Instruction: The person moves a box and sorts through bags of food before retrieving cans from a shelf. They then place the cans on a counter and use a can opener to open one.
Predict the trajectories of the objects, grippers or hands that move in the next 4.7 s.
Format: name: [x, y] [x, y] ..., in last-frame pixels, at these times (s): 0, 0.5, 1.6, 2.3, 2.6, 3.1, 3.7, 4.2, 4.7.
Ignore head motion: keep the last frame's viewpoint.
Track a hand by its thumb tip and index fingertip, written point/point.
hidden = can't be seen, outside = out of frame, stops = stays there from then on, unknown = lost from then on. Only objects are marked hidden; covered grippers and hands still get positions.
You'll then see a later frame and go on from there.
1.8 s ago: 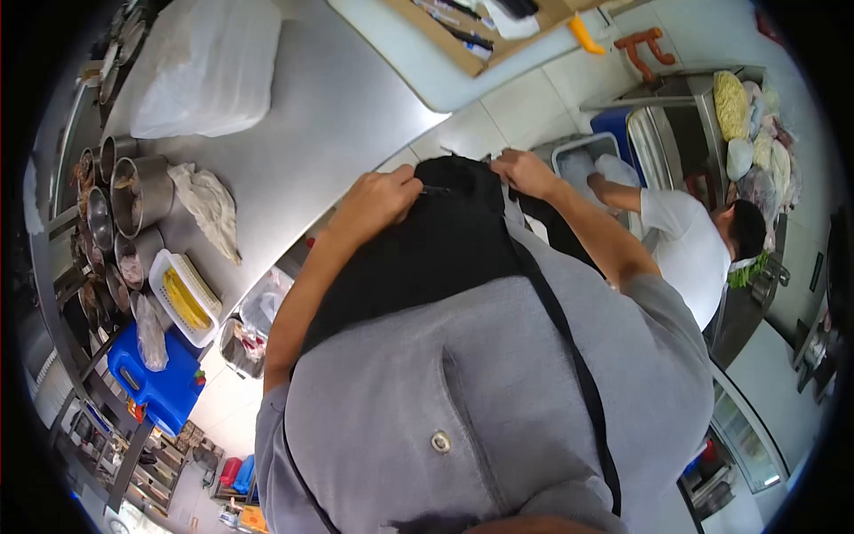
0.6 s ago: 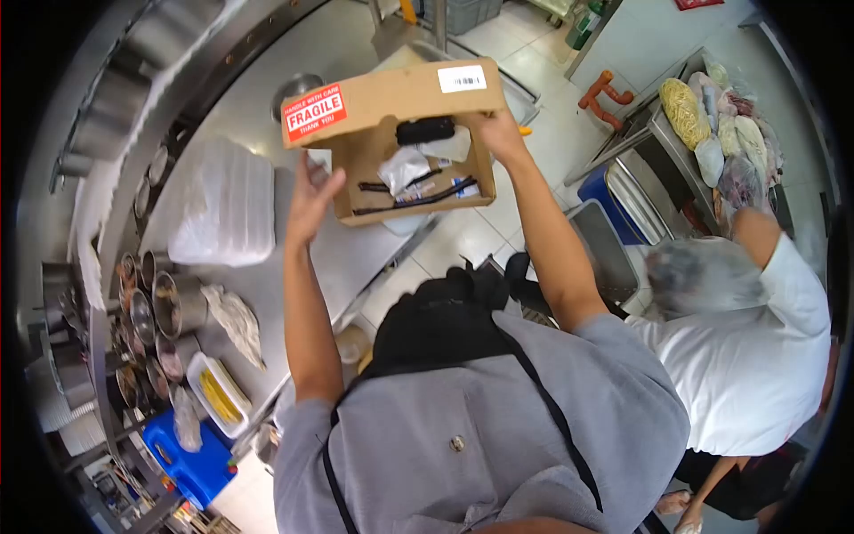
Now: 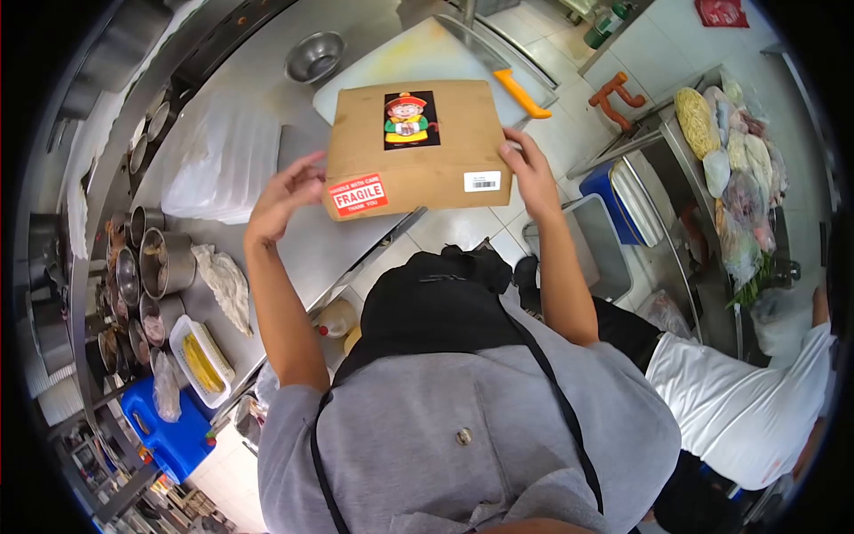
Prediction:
cardboard box with fragile sticker: [418, 147] [414, 157] [419, 138] [398, 115] [341, 161] [259, 313] [259, 369] [260, 335] hidden
left hand: [320, 178]/[325, 151] [323, 176]/[337, 175] [351, 170]/[346, 168] [305, 146]/[301, 133] [261, 225]/[244, 201] [265, 406]/[242, 407] [317, 442]/[312, 437] [358, 443]/[360, 439] [281, 383]/[285, 369]
right hand: [498, 149]/[500, 127] [482, 183]/[496, 164] [490, 167]/[508, 148] [478, 140]/[492, 94] [473, 110]/[457, 57] [346, 305]/[319, 277] [280, 392]/[283, 382] [234, 378]/[233, 369] [384, 311]/[387, 307]

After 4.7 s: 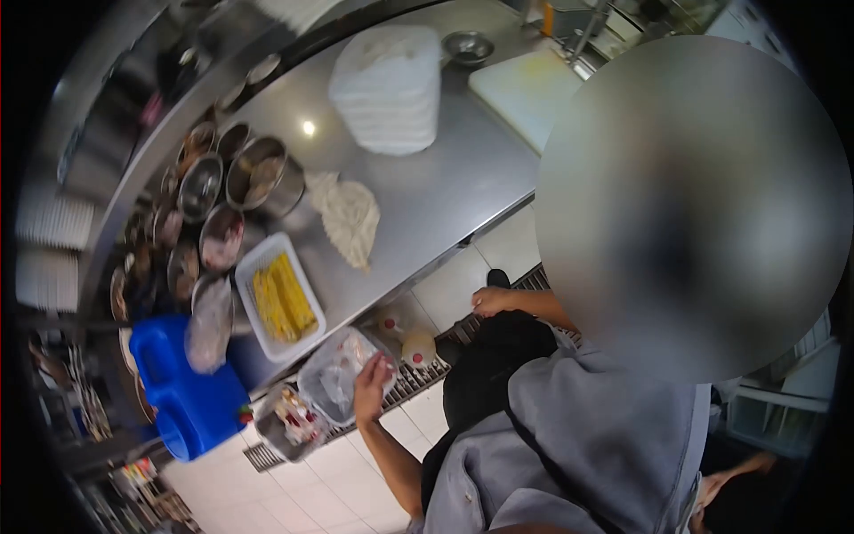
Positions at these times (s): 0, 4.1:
left hand: [382, 358]/[382, 348] [339, 141]/[497, 177]
right hand: [473, 309]/[473, 307] [793, 272]/[819, 220]

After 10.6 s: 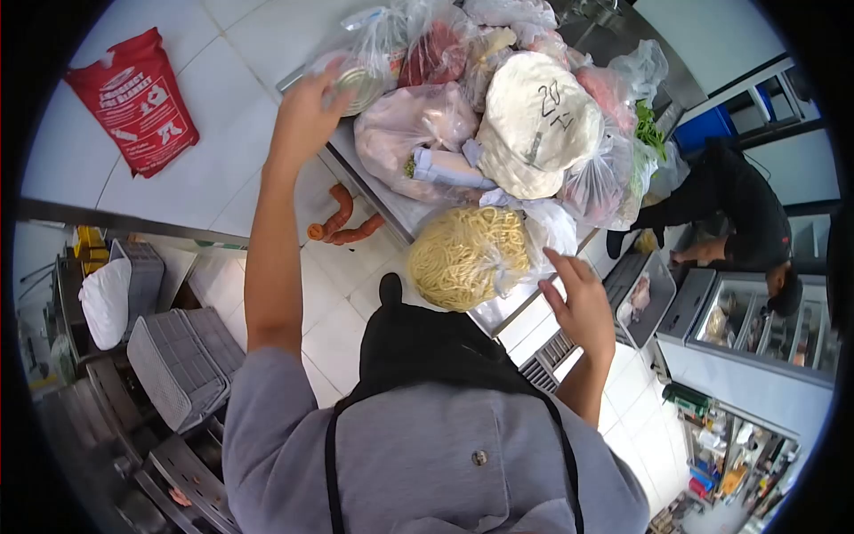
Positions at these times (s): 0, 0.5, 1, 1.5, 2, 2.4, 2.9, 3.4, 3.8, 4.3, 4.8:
left hand: [355, 91]/[340, 73] [365, 19]/[363, 22] [360, 10]/[362, 16] outside/[381, 3] [366, 41]/[362, 39] [354, 41]/[354, 38] [329, 29]/[334, 23] [299, 21]/[301, 17] [305, 83]/[301, 77] [303, 79]/[303, 80] [315, 88]/[331, 84]
right hand: [543, 282]/[548, 248] [508, 339]/[524, 311] [442, 268]/[448, 235] [405, 98]/[396, 77] [376, 38]/[382, 43] [374, 38]/[380, 46] [335, 58]/[330, 43] [409, 99]/[411, 95] [366, 87]/[367, 79] [354, 94]/[358, 69] [343, 107]/[368, 69]

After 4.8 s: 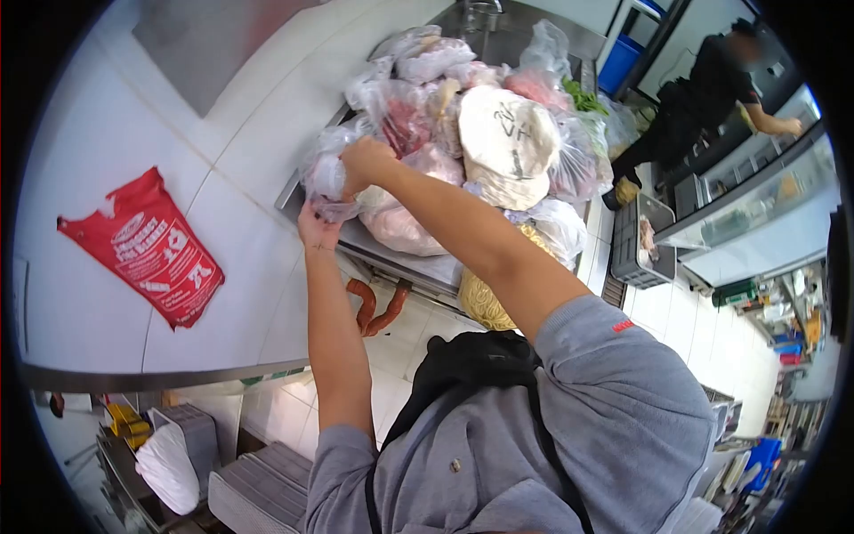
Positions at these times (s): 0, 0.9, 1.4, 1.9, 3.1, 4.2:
large can with white and red label: [336, 176] [350, 140] [559, 192] [637, 276] [703, 458] [689, 502]
bagged stack of white takeaway containers: hidden hidden hidden hidden [716, 514] outside
left hand: [309, 195]/[321, 187] [309, 196]/[317, 202] [362, 273]/[357, 277] [544, 363]/[535, 362] [707, 468]/[714, 474] [687, 532]/outside
right hand: [352, 200]/[354, 160] [359, 172]/[346, 114] [602, 208]/[588, 148] [659, 279]/[641, 256] [716, 450]/[720, 475] [682, 468]/[674, 487]

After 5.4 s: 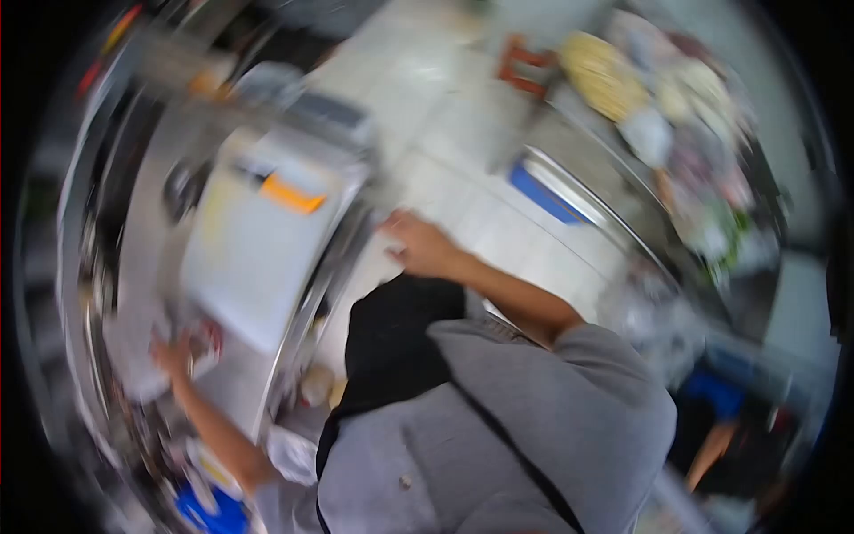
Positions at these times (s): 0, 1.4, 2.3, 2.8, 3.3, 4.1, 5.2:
green and yellow can: hidden hidden hidden hidden hidden [541, 334] [255, 444]
green and yellow can: hidden hidden hidden hidden hidden [698, 294] [233, 423]

